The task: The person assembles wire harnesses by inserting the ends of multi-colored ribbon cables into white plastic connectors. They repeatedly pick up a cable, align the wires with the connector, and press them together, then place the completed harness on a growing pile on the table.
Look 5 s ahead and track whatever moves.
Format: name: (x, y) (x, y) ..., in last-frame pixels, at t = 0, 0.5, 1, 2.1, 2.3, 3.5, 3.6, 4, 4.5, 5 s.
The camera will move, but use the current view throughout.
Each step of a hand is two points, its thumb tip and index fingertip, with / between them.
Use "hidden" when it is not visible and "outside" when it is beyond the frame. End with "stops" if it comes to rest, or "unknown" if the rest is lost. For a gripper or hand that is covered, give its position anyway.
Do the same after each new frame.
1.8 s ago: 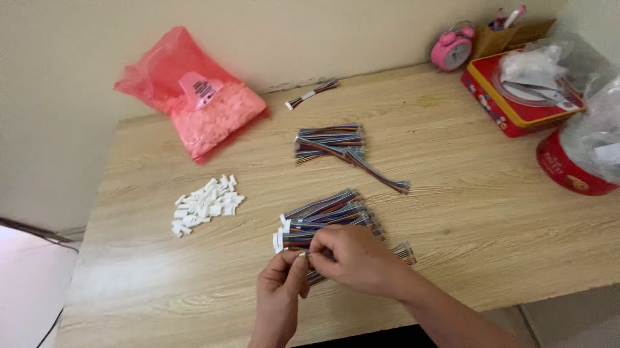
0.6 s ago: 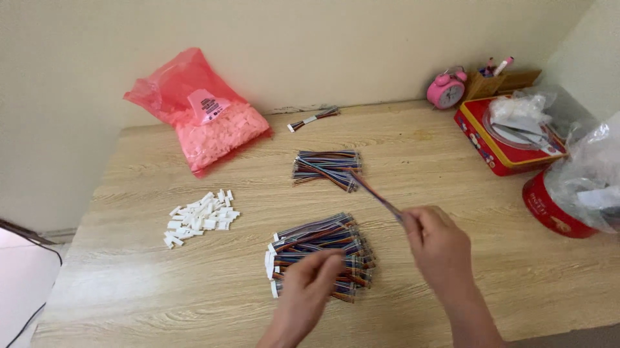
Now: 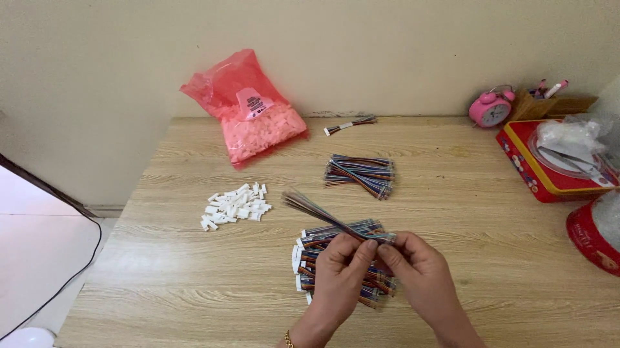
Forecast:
multi-colored wire bundle: (341, 224) (336, 230) (340, 231) (335, 230) (331, 227) (340, 236) (347, 234) (354, 223) (350, 246) (358, 224)
left hand: (372, 244)/(375, 251) (366, 241)/(374, 238) (374, 249)/(381, 244) (336, 222)/(343, 225) (321, 214)/(327, 213) (307, 205)/(315, 206) (314, 209)/(322, 210) (362, 230)/(368, 222) (307, 205)/(316, 203) (371, 250)/(375, 255)
right hand: (386, 250)/(381, 243) (381, 252)/(379, 257) (386, 255)/(383, 257) (373, 250)/(375, 253) (376, 254)/(373, 258) (388, 264)/(383, 271) (394, 259)/(386, 265) (384, 257)/(377, 253) (385, 272)/(385, 247) (383, 260)/(387, 232)

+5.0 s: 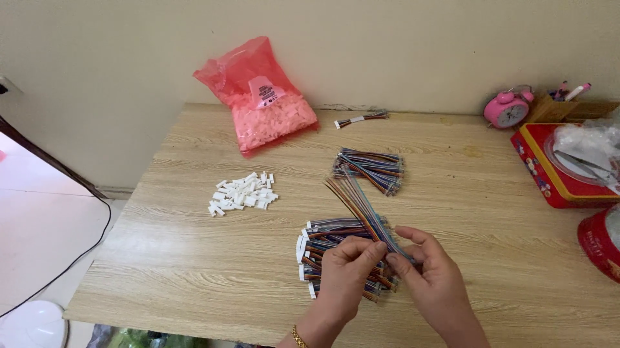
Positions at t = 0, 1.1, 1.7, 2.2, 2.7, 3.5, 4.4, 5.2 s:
multi-colored wire bundle: (370, 220) (368, 242) (378, 262) (379, 253) (384, 256) (387, 259) stops
left hand: (381, 246)/(385, 252) (330, 208)/(334, 216) (363, 236)/(365, 242) (366, 238)/(370, 242) (369, 242)/(373, 241) (368, 241)/(370, 244) (371, 242)/(377, 234) (368, 244)/(373, 246)
right hand: (393, 258)/(399, 230) (400, 274)/(404, 243) (392, 266)/(387, 252) (378, 249)/(370, 239) (380, 253)/(374, 253) (386, 255)/(381, 258) stops

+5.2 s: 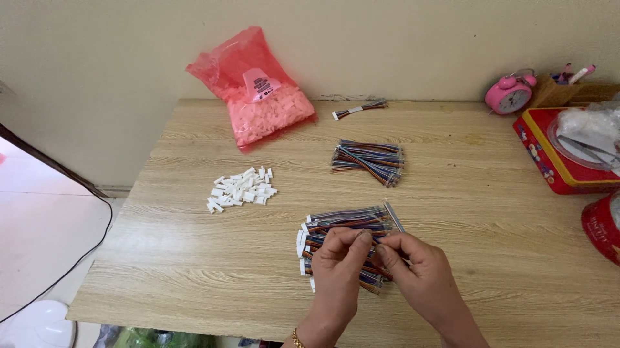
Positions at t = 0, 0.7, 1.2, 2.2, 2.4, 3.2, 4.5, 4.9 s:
left hand: (365, 237)/(369, 238) (366, 238)/(371, 239) (370, 241)/(373, 239) (364, 241)/(369, 241) (365, 241)/(368, 245) (358, 236)/(375, 238) (247, 202)/(253, 207) (221, 207)/(219, 202)
right hand: (382, 249)/(378, 249) (384, 249)/(378, 250) (385, 252)/(382, 256) (378, 249)/(375, 254) (377, 250)/(375, 253) (381, 251)/(377, 256) (375, 242)/(375, 246) (366, 244)/(368, 249)

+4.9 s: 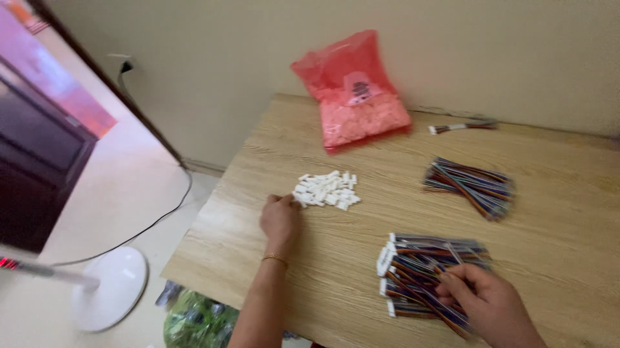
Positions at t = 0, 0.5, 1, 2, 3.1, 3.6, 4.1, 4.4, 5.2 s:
multi-colored wire bundle: (461, 288) (485, 303) (483, 301) (501, 322) (505, 328) (507, 329) (511, 331) stops
white plastic connector: (294, 198) (367, 222) (427, 274) (426, 270) (431, 276) (433, 279) (436, 283) stops
left hand: (294, 202)/(292, 197) (367, 229)/(369, 217) (424, 279)/(429, 264) (428, 286)/(428, 273) (427, 282)/(430, 261) (427, 283)/(438, 264) (429, 286)/(440, 269) stops
right hand: (446, 277)/(445, 282) (469, 293)/(463, 298) (464, 294)/(456, 297) (460, 302)/(459, 311) stops

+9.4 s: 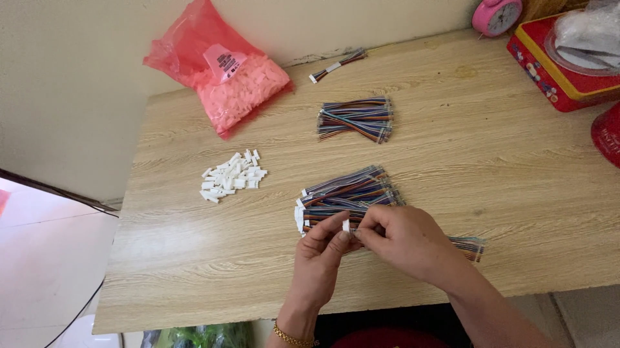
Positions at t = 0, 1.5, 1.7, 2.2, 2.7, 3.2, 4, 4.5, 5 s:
multi-colored wire bundle: (415, 238) (418, 242) (417, 241) (410, 242) (411, 246) (411, 244) (358, 211) (345, 193) (338, 203)
white plastic connector: (346, 225) (353, 229) (352, 229) (349, 230) (352, 234) (348, 233) (297, 214) hidden hidden
left hand: (344, 233)/(348, 215) (355, 239)/(357, 221) (352, 238)/(353, 221) (346, 238)/(352, 220) (350, 241)/(354, 222) (348, 241)/(352, 224) (297, 222)/(295, 205) (349, 222)/(339, 209) (355, 208)/(359, 221)
right hand: (355, 234)/(366, 232) (361, 237)/(368, 242) (362, 238)/(368, 243) (362, 246)/(367, 252) (363, 244)/(367, 252) (356, 241)/(363, 249) (391, 215)/(392, 220) (384, 208)/(377, 209) (383, 215)/(379, 215)

